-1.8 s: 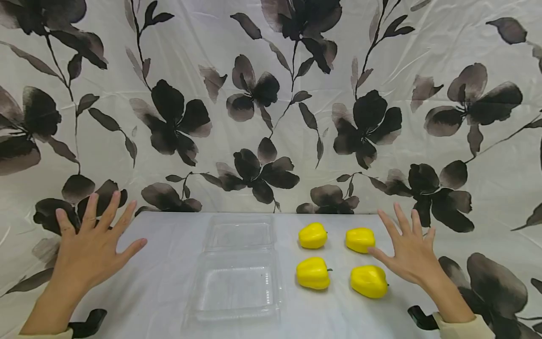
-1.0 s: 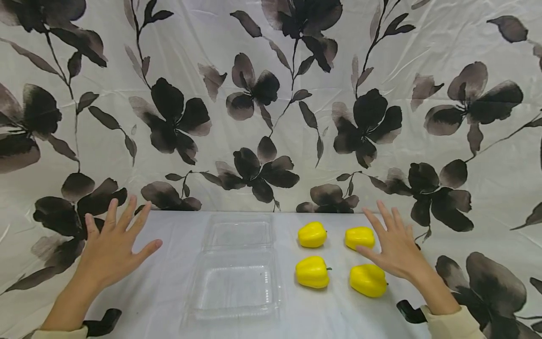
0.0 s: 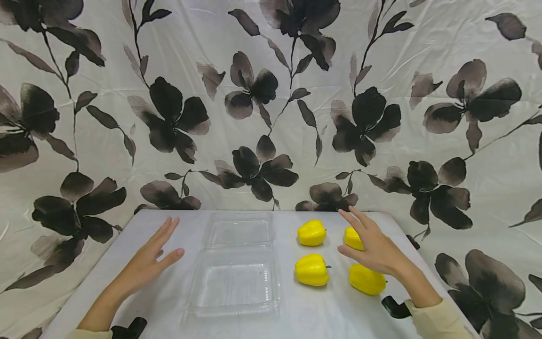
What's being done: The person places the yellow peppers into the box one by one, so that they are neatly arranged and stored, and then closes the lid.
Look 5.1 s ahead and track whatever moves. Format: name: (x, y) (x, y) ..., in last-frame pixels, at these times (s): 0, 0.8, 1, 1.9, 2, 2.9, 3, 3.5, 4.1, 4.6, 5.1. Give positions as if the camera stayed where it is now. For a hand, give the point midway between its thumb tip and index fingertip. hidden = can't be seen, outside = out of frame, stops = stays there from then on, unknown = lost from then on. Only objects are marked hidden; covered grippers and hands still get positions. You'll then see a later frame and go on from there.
yellow bell pepper: (312, 270) (312, 270) (312, 270) (312, 270) (312, 270) (310, 271) (310, 271) (309, 266) (297, 250) (274, 244) (258, 249)
left hand: (176, 231) (185, 250) (186, 255) (192, 275) stops
right hand: (330, 227) (311, 239) (309, 242) (302, 260) (302, 263) (301, 269) (301, 269) (301, 263) (289, 248) (266, 243) (250, 246)

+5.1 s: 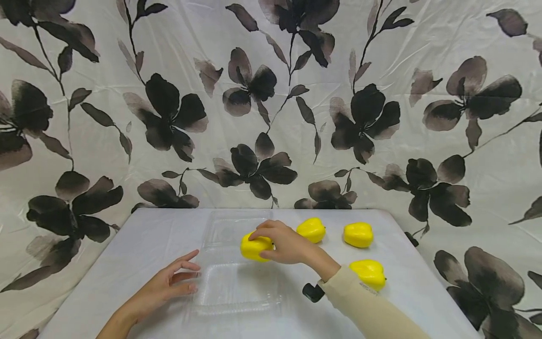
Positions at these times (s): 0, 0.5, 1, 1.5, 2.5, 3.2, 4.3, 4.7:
yellow bell pepper: (257, 248) (247, 253) (233, 260) (226, 264) (219, 268) stops
right hand: (249, 245) (238, 250) (225, 257) (218, 261) (210, 264) stops

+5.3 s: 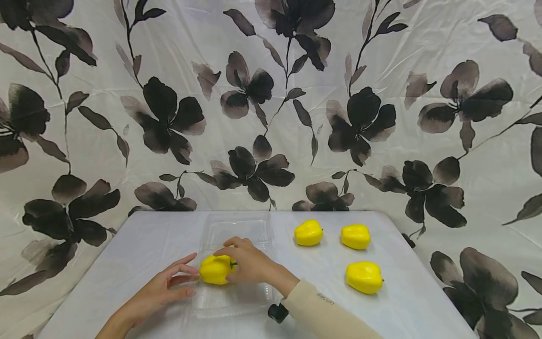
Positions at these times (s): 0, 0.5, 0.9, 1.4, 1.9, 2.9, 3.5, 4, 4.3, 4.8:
right hand: (214, 264) (242, 245) (272, 231) (292, 227) (299, 228) (301, 232) (300, 234) (301, 234) (300, 233) (293, 232)

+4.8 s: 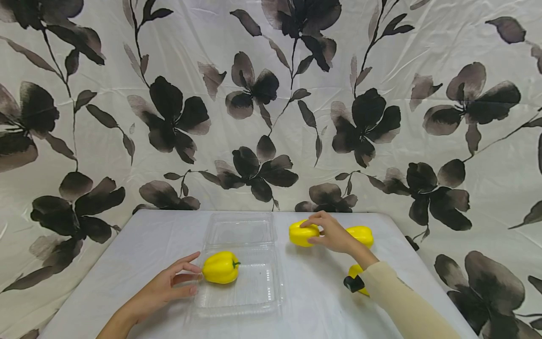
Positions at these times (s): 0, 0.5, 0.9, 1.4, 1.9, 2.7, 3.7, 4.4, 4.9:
yellow bell pepper: (304, 234) (292, 237) (282, 243) (271, 253) (257, 267) (239, 281) (225, 290) (219, 293) (217, 294)
right hand: (296, 233) (285, 237) (275, 242) (264, 252) (251, 265) (233, 278) (219, 286) (213, 290) (210, 293)

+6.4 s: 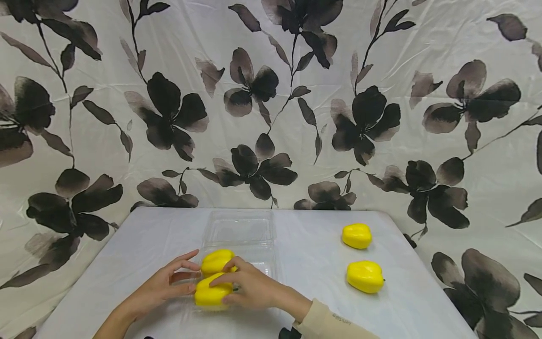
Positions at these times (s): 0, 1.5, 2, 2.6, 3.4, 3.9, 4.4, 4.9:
right hand: (210, 291) (294, 237) (321, 229) (335, 229) (345, 236) (347, 236) (346, 236) (337, 231)

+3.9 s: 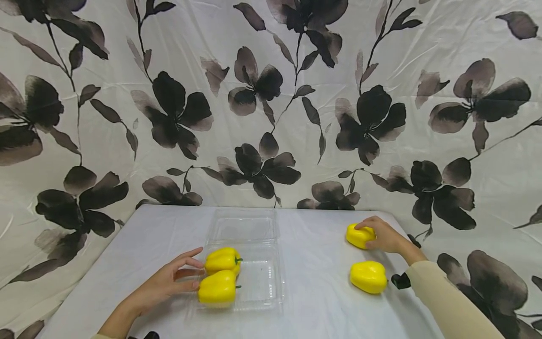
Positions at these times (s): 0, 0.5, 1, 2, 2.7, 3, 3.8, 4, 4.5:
yellow bell pepper: (361, 236) (360, 237) (352, 232) (318, 233) (304, 236) (293, 239) (270, 247) (265, 251) (260, 257)
right hand: (351, 236) (350, 236) (341, 231) (310, 234) (297, 237) (287, 240) (265, 248) (260, 251) (255, 257)

